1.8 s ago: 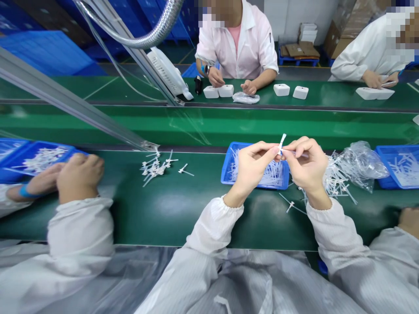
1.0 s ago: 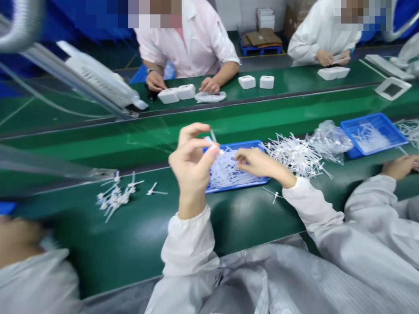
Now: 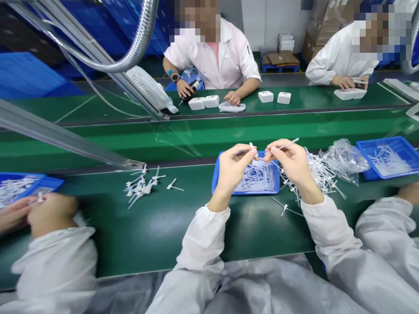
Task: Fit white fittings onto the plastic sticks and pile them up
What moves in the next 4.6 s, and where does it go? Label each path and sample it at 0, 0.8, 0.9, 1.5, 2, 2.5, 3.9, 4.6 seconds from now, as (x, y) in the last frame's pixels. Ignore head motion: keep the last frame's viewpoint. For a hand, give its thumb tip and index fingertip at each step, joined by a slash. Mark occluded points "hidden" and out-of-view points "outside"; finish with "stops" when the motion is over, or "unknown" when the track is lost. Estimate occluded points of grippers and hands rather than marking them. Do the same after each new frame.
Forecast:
white fitting with short tube: (254, 153) (263, 155) (263, 155) (265, 154) (265, 157) (264, 159) hidden hidden
left hand: (258, 150)/(256, 151) (266, 157)/(263, 155) (266, 156)/(263, 155) (268, 155)/(265, 154) (267, 157)/(263, 158) (266, 158)/(260, 157) (250, 179)/(252, 165) (240, 177)/(243, 161)
right hand: (270, 148)/(268, 150) (265, 151)/(275, 151) (265, 151)/(276, 151) (266, 151)/(277, 152) (283, 148)/(286, 143) (270, 161)/(279, 156) (378, 157)/(385, 155) (374, 163)/(391, 160)

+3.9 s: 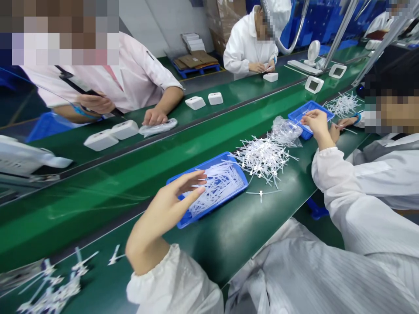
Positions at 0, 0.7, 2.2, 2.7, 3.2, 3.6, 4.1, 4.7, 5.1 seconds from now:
white fitting with short tube: (115, 258) (115, 258) (115, 258) (111, 259) (140, 209) (202, 152) (193, 153) (191, 158) (191, 163)
thin translucent plastic stick: hidden hidden hidden hidden (205, 159) (235, 126) (224, 135) (221, 142) (222, 145)
left hand: (207, 187)/(206, 173) (195, 191)/(195, 174) unknown
right hand: (304, 118)/(307, 115) (304, 124)/(312, 117) (222, 185)/(218, 188) (224, 179)/(220, 183) (199, 166)/(203, 164) (215, 142)/(224, 137) (203, 149)/(216, 144) (198, 158)/(213, 155) (200, 163)/(219, 157)

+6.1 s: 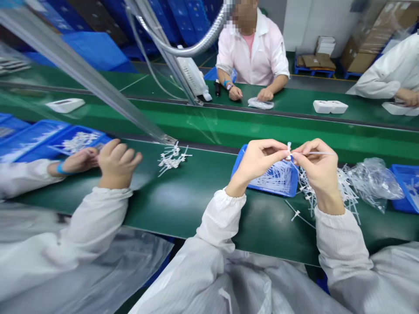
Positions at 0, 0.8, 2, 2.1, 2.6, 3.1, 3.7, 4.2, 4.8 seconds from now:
small bunch of white fittings: (173, 158) (169, 152) (196, 173) stops
white fitting with short tube: hidden hidden (191, 146) (197, 147) (238, 120) (278, 149) (286, 155) (281, 155) (285, 155)
thin translucent plastic stick: hidden hidden hidden hidden hidden (305, 139) (309, 153) (303, 153) (307, 153)
left hand: (295, 154)/(289, 151) (183, 152)/(174, 147) (203, 146)/(198, 147) (206, 147)/(200, 150) (242, 129)/(240, 119) (281, 149)/(280, 150) (288, 156)/(286, 154) (283, 158)/(283, 157) (288, 157)/(284, 157)

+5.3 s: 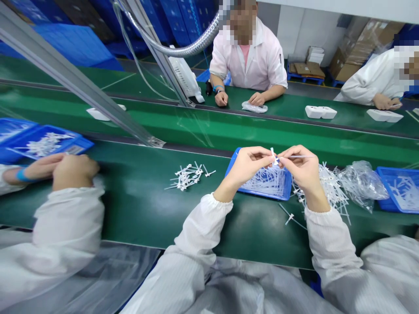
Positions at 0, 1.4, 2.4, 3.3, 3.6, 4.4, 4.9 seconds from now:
white fitting with short tube: (208, 174) (208, 174) hidden (207, 168) (237, 139) (267, 153) (280, 161)
thin translucent plastic stick: hidden hidden hidden hidden (275, 166) (304, 155) (307, 158)
left hand: (278, 159)/(274, 158) (280, 163)/(275, 163) (248, 148)/(246, 145) (211, 169)/(211, 170) (238, 142)/(234, 143) (270, 153)/(270, 158) (283, 164)/(279, 160)
right hand: (278, 158)/(283, 158) (278, 163)/(291, 169) (331, 170)/(338, 154) (261, 177)/(260, 178) (274, 157)/(273, 166) (283, 162)/(291, 156) (285, 168)/(295, 160)

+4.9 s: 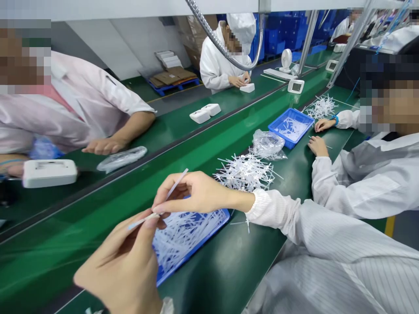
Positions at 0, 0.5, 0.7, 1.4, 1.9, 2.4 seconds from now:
thin translucent plastic stick: (174, 188) (176, 183) (175, 185) (179, 189) (180, 194) (173, 187)
left hand: (160, 214)/(152, 214) (158, 216)/(145, 217) (160, 216)/(144, 218) (163, 216)/(148, 223) (157, 221)/(143, 224) (150, 215)/(153, 214)
right hand: (143, 231)/(160, 204) (146, 227)/(160, 200) (143, 232)/(159, 202) (136, 235)/(162, 205) (130, 242)/(158, 213) (138, 221)/(159, 200)

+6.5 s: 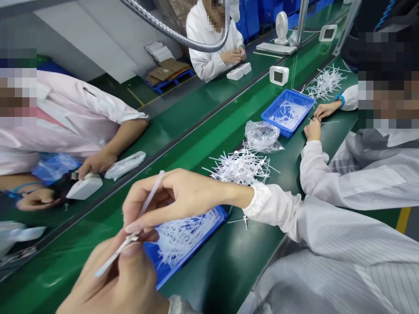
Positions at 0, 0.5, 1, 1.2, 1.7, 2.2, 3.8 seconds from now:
white fitting with short tube: hidden hidden hidden (125, 253) (121, 242) (119, 241) hidden
thin translucent plastic stick: (151, 196) (141, 213) (135, 222) (145, 215) (130, 219) (130, 223) hidden
right hand: (125, 234)/(135, 229) (99, 254)/(123, 240) (86, 288)/(128, 237) (83, 293)/(136, 234) (92, 266)/(139, 225) (89, 271)/(144, 229) (194, 226)/(192, 231)

